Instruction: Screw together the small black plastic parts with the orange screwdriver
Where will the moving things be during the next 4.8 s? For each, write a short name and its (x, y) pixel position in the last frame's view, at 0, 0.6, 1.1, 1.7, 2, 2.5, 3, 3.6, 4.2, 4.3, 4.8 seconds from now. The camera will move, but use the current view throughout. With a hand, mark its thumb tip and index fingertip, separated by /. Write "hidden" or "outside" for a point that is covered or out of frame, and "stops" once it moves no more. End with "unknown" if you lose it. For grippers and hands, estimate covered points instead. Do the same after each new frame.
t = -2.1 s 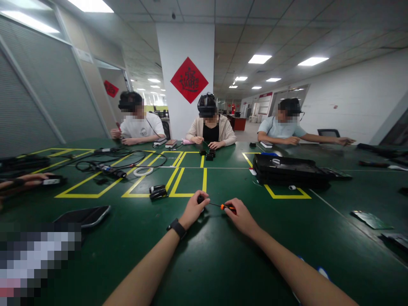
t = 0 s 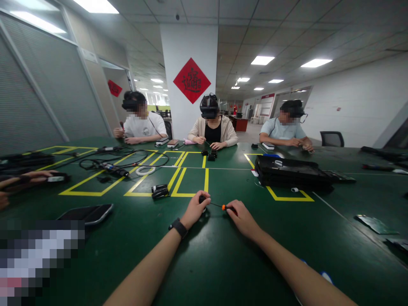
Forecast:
left hand: (210, 199)/(210, 198) (207, 195)/(207, 194) (201, 191)/(204, 193) (210, 197)/(209, 198) (212, 198)/(210, 200) (211, 197)/(211, 200) (208, 194)/(211, 199) (207, 193)/(210, 198) (211, 198)/(210, 199) stops

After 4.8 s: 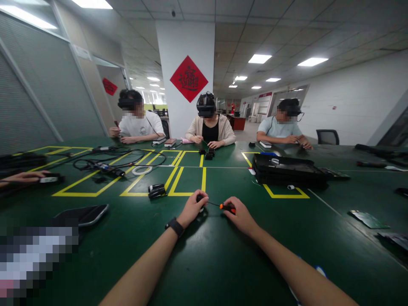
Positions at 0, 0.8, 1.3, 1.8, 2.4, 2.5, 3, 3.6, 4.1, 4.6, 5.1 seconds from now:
left hand: (209, 198)/(208, 197) (201, 190)/(203, 193) (201, 190)/(206, 195) (210, 198)/(208, 199) (210, 198)/(207, 199) (210, 198)/(207, 199) (209, 198)/(208, 199) (207, 196)/(206, 197) (199, 190)/(204, 196) (201, 191)/(205, 198) (210, 198)/(207, 199)

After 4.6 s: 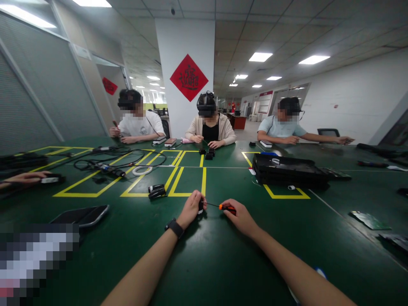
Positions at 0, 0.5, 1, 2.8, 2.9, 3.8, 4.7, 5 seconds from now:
left hand: (201, 193)/(205, 200) (209, 200)/(206, 201) stops

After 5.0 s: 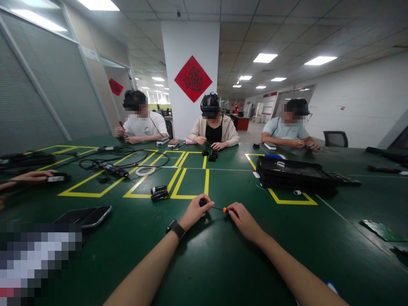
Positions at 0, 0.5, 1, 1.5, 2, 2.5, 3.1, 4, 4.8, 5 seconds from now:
orange and black screwdriver: (225, 210) (225, 210) (225, 210) (225, 211) (226, 210) (226, 211) (226, 211) (222, 223) stops
small black plastic part: (203, 203) (203, 203) (203, 204) (203, 205) (204, 204) (204, 209) stops
left hand: (214, 203)/(211, 204) (214, 204)/(211, 205) (214, 205)/(212, 204) (214, 206)/(212, 205) (214, 207)/(212, 203) (208, 197)/(212, 204) (207, 196)/(212, 203) stops
right hand: (231, 211)/(227, 211) (233, 210)/(227, 212) (232, 210)/(228, 213) (232, 211)/(228, 213) (231, 213)/(229, 213) (230, 215)/(226, 211) (231, 216)/(227, 211) (222, 231)/(218, 227) (224, 229)/(222, 222) (224, 229)/(222, 222)

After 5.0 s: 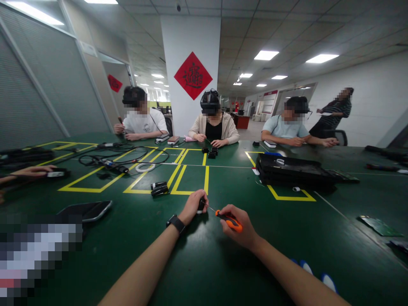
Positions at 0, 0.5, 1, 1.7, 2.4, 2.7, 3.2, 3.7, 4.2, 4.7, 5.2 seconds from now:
orange and black screwdriver: (222, 216) (222, 215) (223, 211) (224, 206) stops
left hand: (204, 191)/(208, 199) (205, 191)/(208, 200) (206, 191)/(208, 199) (212, 198)/(210, 198) (215, 201)/(212, 201) (213, 199)/(211, 201) (212, 200)/(211, 197) (212, 201)/(212, 198) stops
right hand: (224, 223)/(221, 216) (224, 223)/(222, 216) (225, 216)/(223, 212) (229, 211)/(226, 206) stops

